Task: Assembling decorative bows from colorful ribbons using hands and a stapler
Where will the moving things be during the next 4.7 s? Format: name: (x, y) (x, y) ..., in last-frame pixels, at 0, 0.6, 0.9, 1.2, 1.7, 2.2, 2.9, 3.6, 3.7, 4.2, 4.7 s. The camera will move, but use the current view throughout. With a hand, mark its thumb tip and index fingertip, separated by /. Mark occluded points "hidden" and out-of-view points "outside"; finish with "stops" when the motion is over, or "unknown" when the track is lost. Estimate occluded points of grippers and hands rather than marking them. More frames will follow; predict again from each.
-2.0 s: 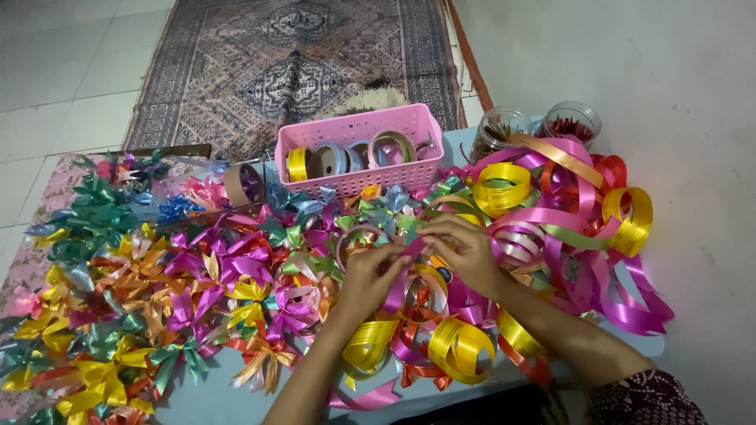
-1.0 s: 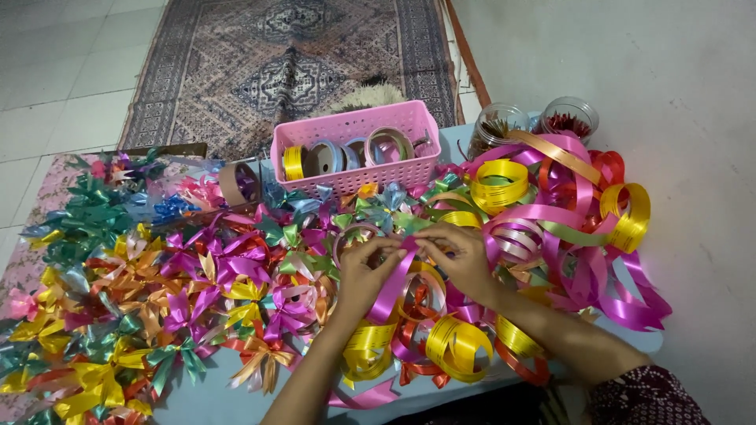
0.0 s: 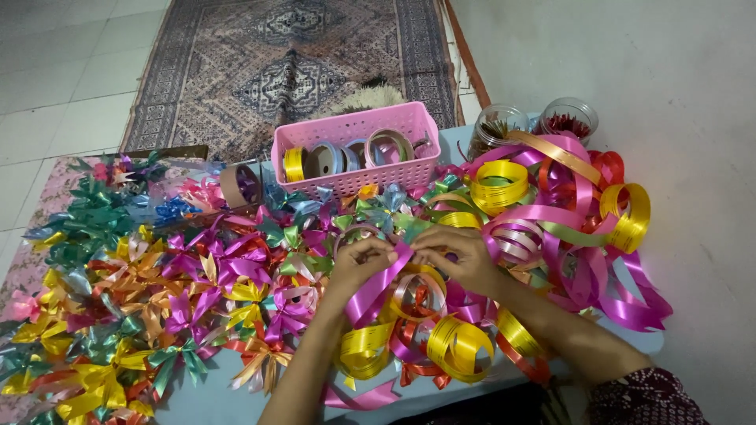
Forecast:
magenta ribbon strip: (378, 283) (382, 291) (384, 296) (394, 297) (385, 297) (381, 289) (370, 285) stops
orange-handled scissors: hidden hidden hidden hidden hidden (439, 260) (427, 258) (415, 257) (413, 258) stops
left hand: (397, 262)/(397, 254) (401, 261)/(400, 257) (405, 259)/(407, 258) (412, 261)/(409, 256) (404, 261)/(408, 255) (395, 255)/(396, 253) (387, 247)/(383, 243) stops
right hand: (420, 248)/(412, 246) (416, 250)/(409, 249) (416, 249)/(409, 244) (418, 246)/(412, 243) (417, 244)/(412, 238) (440, 234)/(433, 218) (452, 266)/(447, 257) (427, 277)/(411, 244) (422, 279)/(410, 248) (415, 279)/(404, 249) (418, 279)/(406, 256)

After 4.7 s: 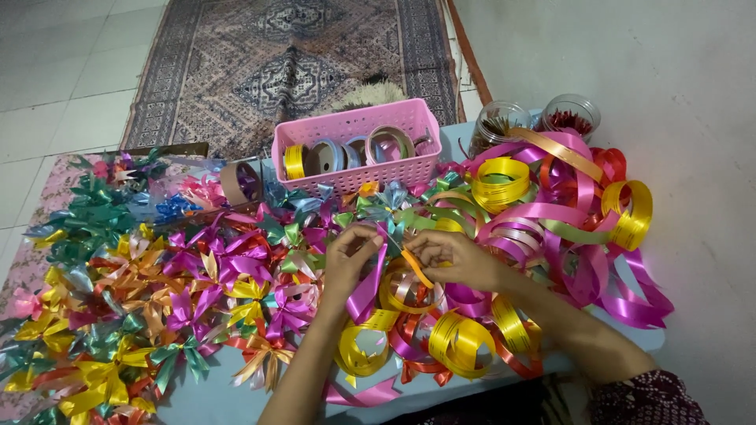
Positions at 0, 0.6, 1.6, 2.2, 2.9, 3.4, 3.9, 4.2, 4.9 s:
magenta ribbon strip: (369, 283) (370, 285) (402, 280) (400, 284) (381, 238) (388, 231) (392, 236) stops
left hand: (384, 242)/(381, 241) (386, 243)/(382, 241) (419, 285)/(401, 279) (394, 280)/(418, 271) (386, 243)/(393, 238) (408, 250)/(411, 255) (405, 249)/(399, 244) (418, 265)/(412, 256) (413, 256)/(409, 250)
right hand: (420, 276)/(408, 254) (425, 272)/(411, 248) (422, 266)/(415, 255) (420, 270)/(413, 258) (417, 254)/(415, 251) (411, 254)/(415, 246) (418, 248)/(414, 236) (414, 254)/(418, 244) (416, 249)/(420, 245)

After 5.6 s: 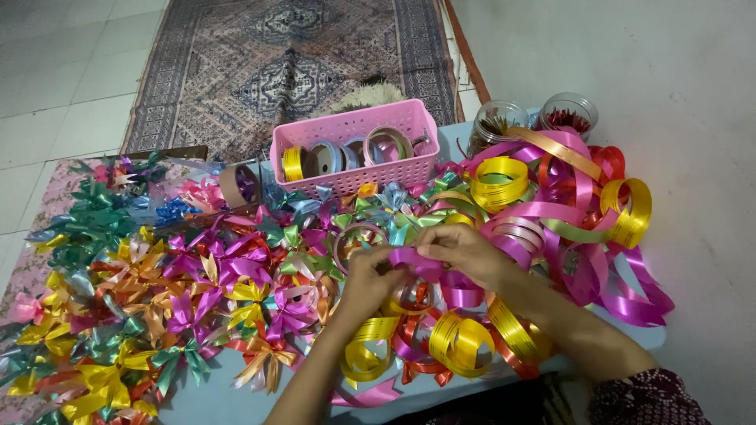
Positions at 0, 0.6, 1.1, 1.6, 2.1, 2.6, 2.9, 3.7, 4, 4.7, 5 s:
magenta ribbon strip: (413, 262) (420, 254) (413, 266) (409, 267) (405, 262) (408, 264) (411, 264) (405, 244) (409, 243) (396, 234) (398, 237)
left hand: (413, 272)/(414, 263) (411, 271)/(415, 267) (408, 270)/(414, 259) (406, 269)/(410, 254) (414, 275)/(413, 261) (410, 272)/(419, 268) (412, 276)/(422, 276) (398, 247)/(399, 241) (404, 251)/(405, 248) (387, 240)/(387, 240) (391, 241)/(389, 242)
right hand: (417, 251)/(423, 258) (433, 235)/(424, 243) (416, 265)/(415, 257) (413, 262)/(411, 253) (415, 261)/(415, 255) (417, 263)/(414, 257) (416, 265)/(413, 257) (414, 258)/(413, 239) (411, 256)/(413, 243) (404, 266)/(407, 256) (400, 263)/(403, 263)

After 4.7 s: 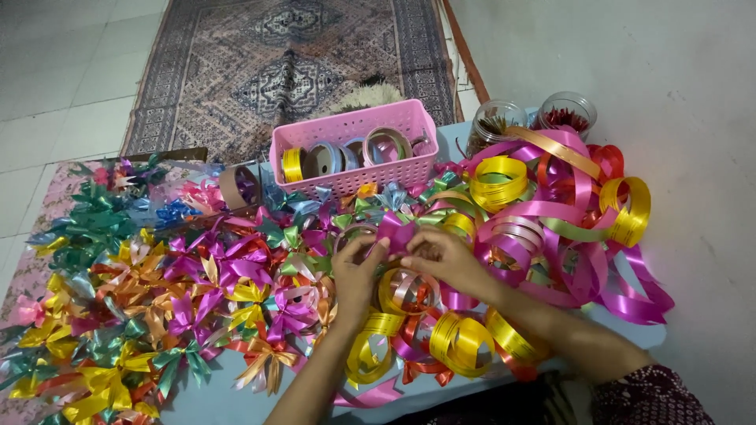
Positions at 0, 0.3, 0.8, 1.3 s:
magenta ribbon strip: (396, 235) (398, 237) (403, 241) (408, 244)
left hand: (387, 240)/(387, 240) (390, 242)/(389, 242) (409, 247)/(406, 244) (412, 252)/(410, 249)
right hand: (404, 266)/(407, 256) (400, 263)/(402, 263) (417, 247)/(418, 235) (423, 240)/(420, 233)

